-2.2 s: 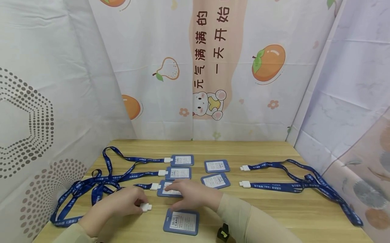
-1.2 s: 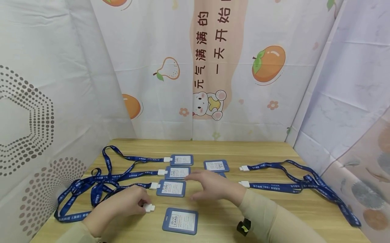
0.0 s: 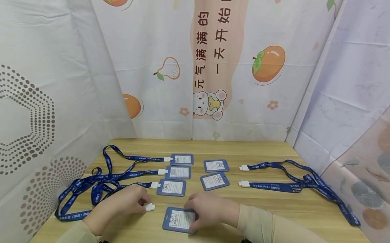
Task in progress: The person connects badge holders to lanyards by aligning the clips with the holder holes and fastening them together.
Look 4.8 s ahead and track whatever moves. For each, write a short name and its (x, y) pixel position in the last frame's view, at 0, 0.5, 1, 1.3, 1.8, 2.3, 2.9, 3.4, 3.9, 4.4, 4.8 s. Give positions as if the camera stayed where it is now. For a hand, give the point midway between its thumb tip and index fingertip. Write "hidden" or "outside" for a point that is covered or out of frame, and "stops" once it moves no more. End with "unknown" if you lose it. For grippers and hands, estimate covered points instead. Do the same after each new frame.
blue badge holder: (180, 220) (180, 220) (181, 219) (182, 217) (183, 211) (183, 211) (179, 211) (177, 210) (174, 210) (171, 210) (170, 211)
right hand: (188, 224) (190, 229) (191, 228) (192, 226) (193, 219) (193, 220) (190, 220) (188, 220) (185, 220) (182, 220) (180, 220)

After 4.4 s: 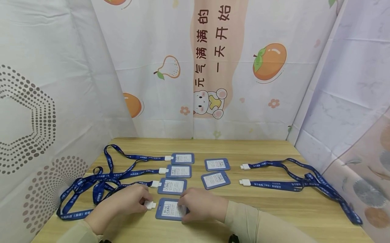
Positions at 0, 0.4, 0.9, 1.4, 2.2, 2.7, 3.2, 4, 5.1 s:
right hand: (183, 219) (181, 219) (181, 218) (180, 218) (181, 221) (181, 222) (179, 221) (178, 218) (174, 219)

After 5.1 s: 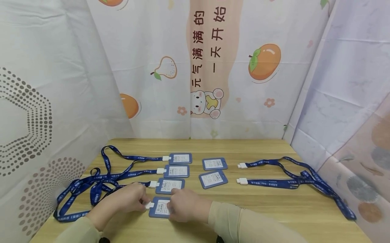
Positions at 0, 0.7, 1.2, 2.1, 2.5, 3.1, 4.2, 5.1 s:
blue badge holder: (165, 208) (165, 209) (165, 210) (175, 206) stops
left hand: (150, 210) (150, 211) (150, 210) (154, 198) (157, 181) (169, 160) (191, 148) (202, 151)
right hand: (172, 218) (172, 219) (171, 217) (176, 203) (183, 189) (198, 167) (229, 145) (241, 150)

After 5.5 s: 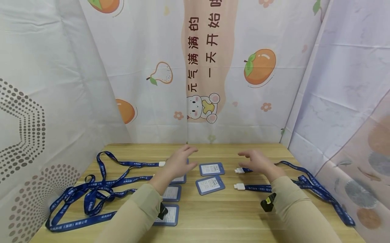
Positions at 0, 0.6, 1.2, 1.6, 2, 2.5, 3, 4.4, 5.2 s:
blue lanyard with white clip: (290, 165) (290, 165) (282, 173) stops
left hand: (202, 158) (209, 163) (209, 165) (209, 166) (209, 164) (207, 163) (207, 159) (207, 170) (202, 174)
right hand: (242, 160) (244, 167) (243, 172) stops

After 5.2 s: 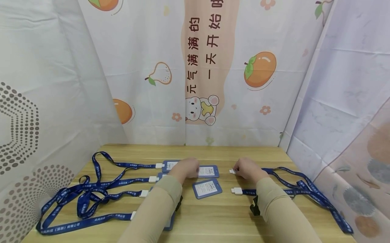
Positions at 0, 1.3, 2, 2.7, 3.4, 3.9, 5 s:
blue badge holder: (207, 171) (207, 171) (211, 172) (214, 171) (217, 172) stops
left hand: (200, 177) (200, 179) (205, 179) (207, 179) (211, 179) stops

